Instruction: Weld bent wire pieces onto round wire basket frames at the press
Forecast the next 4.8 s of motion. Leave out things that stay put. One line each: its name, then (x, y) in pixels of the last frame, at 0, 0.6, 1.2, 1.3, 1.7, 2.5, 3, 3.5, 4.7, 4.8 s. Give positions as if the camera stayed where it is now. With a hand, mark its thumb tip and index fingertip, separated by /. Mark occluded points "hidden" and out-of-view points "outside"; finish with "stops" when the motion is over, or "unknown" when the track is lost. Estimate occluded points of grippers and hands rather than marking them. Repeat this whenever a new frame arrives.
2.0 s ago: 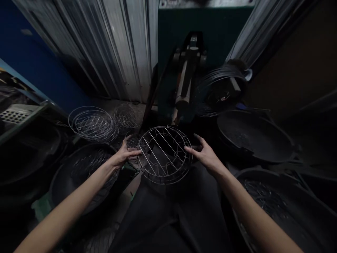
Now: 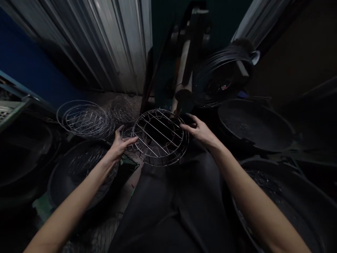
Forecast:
round wire basket with straight crossbars: (160, 137) (172, 183) (184, 191) (186, 192) (187, 188) (188, 189) (190, 182) (180, 162) (186, 148) (186, 147)
left hand: (139, 138)/(124, 126) (160, 166)/(167, 134) (180, 179)/(193, 140) (174, 172)/(182, 134) (146, 182)/(143, 157) (162, 189)/(155, 157) (167, 176)/(154, 148) (156, 141)/(142, 122) (163, 133)/(147, 119) (163, 132)/(147, 118)
right hand: (181, 126)/(186, 115) (215, 212)/(236, 195) (201, 180)/(194, 146) (201, 175)/(197, 144) (202, 175)/(201, 149) (205, 178)/(210, 150) (211, 168)/(216, 142) (199, 135)/(205, 120) (199, 118)/(200, 107) (199, 118)/(200, 107)

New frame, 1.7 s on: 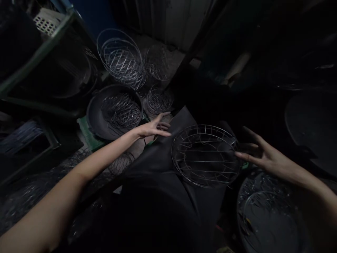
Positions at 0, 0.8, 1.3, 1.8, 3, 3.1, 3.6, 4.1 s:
round wire basket with straight crossbars: (205, 156) (208, 157) (213, 152) (215, 130) (229, 119) (229, 118) (219, 118) hidden
left hand: (169, 135)/(170, 113) (184, 146)/(183, 118) (192, 137)/(185, 108) (200, 96)/(186, 70) (211, 89)/(194, 68) (212, 88)/(194, 67) (205, 93)/(194, 63) (169, 119)/(173, 110)
right hand: (235, 150)/(243, 127) (237, 155)/(254, 133) (248, 148)/(271, 126) (266, 105)/(282, 91) (281, 82)/(287, 68) (280, 82)/(287, 68) (269, 99)/(278, 83) unknown

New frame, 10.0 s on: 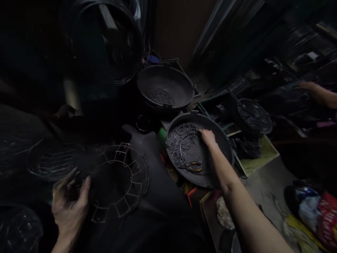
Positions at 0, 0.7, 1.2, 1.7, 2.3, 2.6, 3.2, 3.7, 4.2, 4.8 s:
round wire basket frame with open centre: (117, 183) (83, 234) (102, 202) (109, 189) (109, 186) (110, 185) (114, 180) (111, 187) (110, 189) (110, 166)
large thin wire ring: (193, 150) (154, 172) (89, 210) (102, 195) (107, 188) (110, 186) (113, 178) (112, 185) (110, 187) (107, 154)
small bent wire piece: hidden hidden hidden hidden hidden hidden hidden hidden (176, 153) (164, 160)
left hand: (90, 181)/(74, 170) (74, 207)/(76, 186) (55, 202)/(62, 187) (75, 197)/(78, 182) (74, 198)/(80, 183) (75, 196)/(81, 183) (81, 194)/(82, 181) (75, 167)/(74, 153) (90, 164)/(97, 156) (74, 173)/(83, 168)

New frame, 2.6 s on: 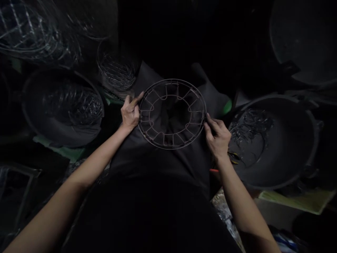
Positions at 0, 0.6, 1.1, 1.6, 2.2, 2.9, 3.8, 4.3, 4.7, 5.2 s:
round wire basket frame with open centre: (172, 114) (176, 111) (174, 115) (178, 117) (184, 95) (185, 84) (188, 13) (188, 5) outside (186, 56)
large thin wire ring: (172, 114) (176, 109) (175, 114) (179, 114) (190, 78) (188, 69) outside outside outside (188, 46)
small bent wire piece: hidden hidden hidden (230, 130) (238, 128) (208, 69) outside outside outside hidden
left hand: (138, 102)/(142, 94) (141, 104)/(143, 94) (161, 69)/(162, 51) (193, 71)/(188, 71) (163, 73)/(163, 77) (176, 93)/(185, 62) (164, 46)/outside (165, 40)/outside (163, 35)/outside unknown
right hand: (207, 125)/(205, 115) (175, 145)/(203, 127) (251, 132)/(250, 130) (226, 134)/(227, 129) (245, 125)/(239, 125) (210, 68)/(205, 79) outside/(194, 10) outside/(191, 4) outside (283, 91)/(274, 90)

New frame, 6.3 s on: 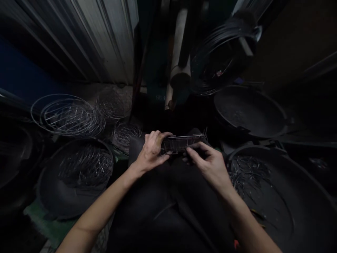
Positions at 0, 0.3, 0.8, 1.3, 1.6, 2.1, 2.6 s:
round wire basket frame with open centre: (182, 144) (176, 133) (172, 121) (169, 116) (170, 115) (173, 116) (187, 152)
large thin wire ring: (182, 138) (176, 127) (171, 116) (168, 112) (169, 111) (173, 111) (188, 147)
small bent wire piece: (187, 146) (177, 129) (172, 118) (170, 112) (170, 112) (176, 115) hidden
left hand: (169, 152)/(171, 135) (165, 142)/(166, 126) (162, 130)/(163, 117) (162, 126)/(162, 111) (161, 125)/(162, 111) (161, 126)/(161, 111) (179, 158)/(177, 129)
right hand: (186, 148)/(187, 152) (178, 129)/(179, 132) (172, 117)/(175, 122) (171, 112)/(173, 115) (171, 111)/(174, 114) (196, 128)/(199, 123) (232, 178)/(234, 176)

